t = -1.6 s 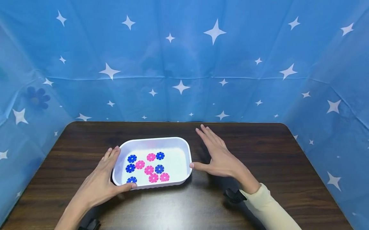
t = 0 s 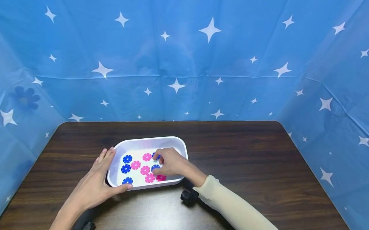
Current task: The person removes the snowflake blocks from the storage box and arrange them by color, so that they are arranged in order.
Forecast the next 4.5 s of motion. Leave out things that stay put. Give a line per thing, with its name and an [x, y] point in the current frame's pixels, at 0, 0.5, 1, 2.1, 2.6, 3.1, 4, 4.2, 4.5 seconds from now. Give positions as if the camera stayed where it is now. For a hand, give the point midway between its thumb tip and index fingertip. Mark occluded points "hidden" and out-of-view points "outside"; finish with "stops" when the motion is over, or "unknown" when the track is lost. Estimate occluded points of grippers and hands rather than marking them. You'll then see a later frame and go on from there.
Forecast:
blue snowflake block: [156, 169] [156, 169] [155, 169] [156, 164] [166, 157] [178, 149] [199, 148] [202, 149] [203, 150]
right hand: [152, 163] [153, 165] [153, 164] [157, 159] [167, 152] [179, 146] [196, 144] [199, 145] [202, 146]

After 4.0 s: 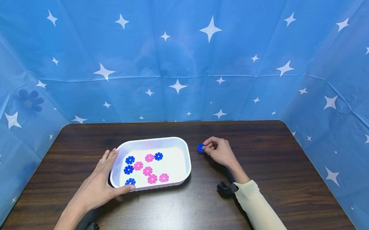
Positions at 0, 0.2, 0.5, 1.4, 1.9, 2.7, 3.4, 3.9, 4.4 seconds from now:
blue snowflake block: [159, 157] [159, 157] [159, 157] [159, 157] [159, 157] [159, 157] [159, 157] [157, 162] [156, 165]
right hand: [198, 144] [201, 145] [204, 146] [199, 143] [187, 144] [165, 149] [153, 153] [155, 159] [155, 163]

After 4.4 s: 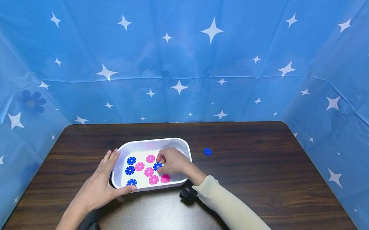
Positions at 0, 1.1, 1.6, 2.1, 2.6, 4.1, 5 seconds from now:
blue snowflake block: [157, 166] [160, 163] [170, 156] [185, 149] [204, 148] [217, 151] [217, 152]
right hand: [157, 163] [162, 157] [172, 151] [185, 146] [201, 144] [211, 145] [183, 146]

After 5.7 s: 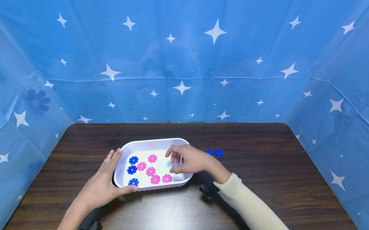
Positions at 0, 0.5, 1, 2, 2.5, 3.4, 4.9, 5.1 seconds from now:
pink snowflake block: [167, 178] [167, 178] [167, 178] [168, 176] [167, 177] [175, 161] [211, 163] [211, 164]
right hand: [166, 160] [164, 171] [164, 173] [166, 172] [166, 168] [176, 156] [208, 158] [208, 160]

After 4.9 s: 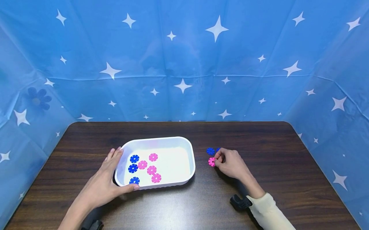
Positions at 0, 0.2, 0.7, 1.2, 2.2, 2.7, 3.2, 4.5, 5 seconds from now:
pink snowflake block: [156, 178] [156, 178] [156, 178] [156, 178] [156, 178] [156, 178] [156, 178] [166, 166] [182, 161]
right hand: [209, 157] [209, 158] [204, 153] [191, 151] [160, 162] [157, 172] [156, 173] [167, 160] [182, 156]

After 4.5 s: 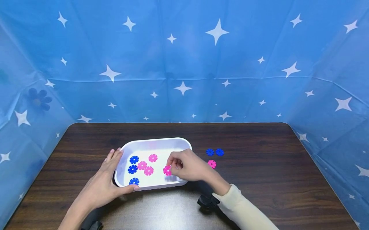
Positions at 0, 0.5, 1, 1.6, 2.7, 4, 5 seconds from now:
pink snowflake block: [168, 171] [184, 165] [202, 159] [219, 164] [225, 164] hidden [226, 165]
right hand: [168, 164] [183, 160] [200, 155] [215, 159] [219, 155] [184, 149] [154, 161]

